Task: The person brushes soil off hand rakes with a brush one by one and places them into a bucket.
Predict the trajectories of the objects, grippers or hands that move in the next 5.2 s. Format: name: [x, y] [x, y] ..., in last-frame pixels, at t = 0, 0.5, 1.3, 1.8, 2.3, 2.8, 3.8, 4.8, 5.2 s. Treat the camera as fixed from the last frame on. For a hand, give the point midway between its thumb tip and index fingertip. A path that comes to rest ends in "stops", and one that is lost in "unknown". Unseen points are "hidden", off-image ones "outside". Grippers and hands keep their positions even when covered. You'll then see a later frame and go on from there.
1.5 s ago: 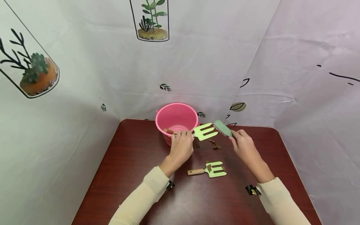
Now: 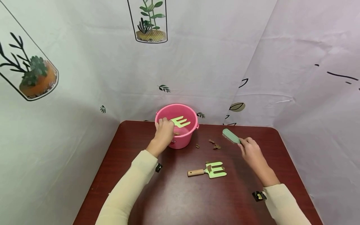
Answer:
green hand rake with wooden handle: [175, 122] [180, 125] [180, 131] [179, 133] [178, 133] [176, 132] [172, 130] stops
left hand: [169, 131] [174, 129] [178, 130] [174, 130] [174, 129] [178, 121] [198, 144] [202, 170] [203, 174]

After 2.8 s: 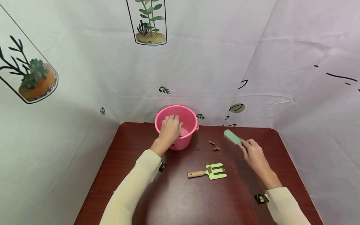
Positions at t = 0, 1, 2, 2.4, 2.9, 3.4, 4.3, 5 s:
green hand rake with wooden handle: [209, 173] [209, 173] [209, 173] [208, 173] [208, 172] [208, 170] [205, 152] [204, 140]
mint green scrub brush: [236, 139] [237, 140] [236, 140] [237, 140] [236, 140] [236, 143] [233, 142] [229, 137]
left hand: [177, 122] [198, 145] [202, 171] [203, 176] [202, 176] [202, 172] [197, 154] [194, 142]
right hand: [240, 144] [241, 144] [241, 144] [241, 144] [241, 145] [240, 147] [237, 147] [233, 141]

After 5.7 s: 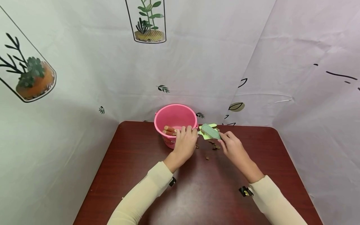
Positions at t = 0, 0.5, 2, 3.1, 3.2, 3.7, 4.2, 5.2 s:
mint green scrub brush: [214, 134] [215, 132] [231, 132] [210, 133] [210, 133] [216, 132] [221, 131] [231, 129]
right hand: [218, 138] [218, 136] [234, 135] [214, 137] [214, 137] [219, 136] [224, 135] [234, 133]

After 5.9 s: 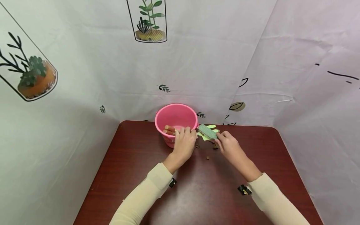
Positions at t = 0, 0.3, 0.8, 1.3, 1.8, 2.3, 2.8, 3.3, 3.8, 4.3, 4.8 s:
mint green scrub brush: [212, 134] [212, 134] [214, 134] [220, 132] [228, 133] [234, 132] [217, 131] [211, 136] [212, 134] stops
right hand: [214, 137] [215, 138] [217, 137] [224, 136] [232, 137] [237, 136] [220, 136] [215, 139] [216, 138] stops

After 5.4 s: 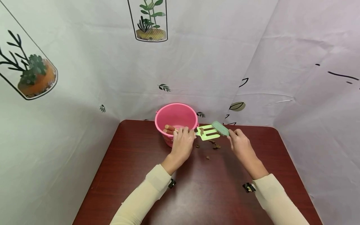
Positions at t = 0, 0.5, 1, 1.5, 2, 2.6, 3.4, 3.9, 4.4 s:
mint green scrub brush: [224, 131] [231, 131] [219, 132] [212, 136] [215, 135] [220, 133] [230, 134] [230, 131] [217, 134]
right hand: [228, 134] [235, 135] [223, 136] [216, 139] [219, 138] [224, 136] [235, 137] [235, 135] [220, 138]

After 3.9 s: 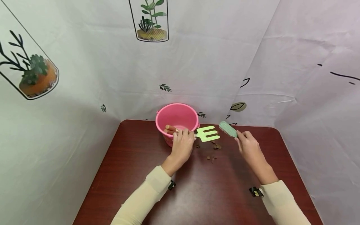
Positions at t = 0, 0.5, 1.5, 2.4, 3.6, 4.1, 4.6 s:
mint green scrub brush: [231, 131] [217, 134] [224, 134] [237, 136] [238, 134] [232, 131] [218, 132]
right hand: [236, 136] [221, 139] [228, 138] [242, 141] [243, 139] [236, 136] [222, 137]

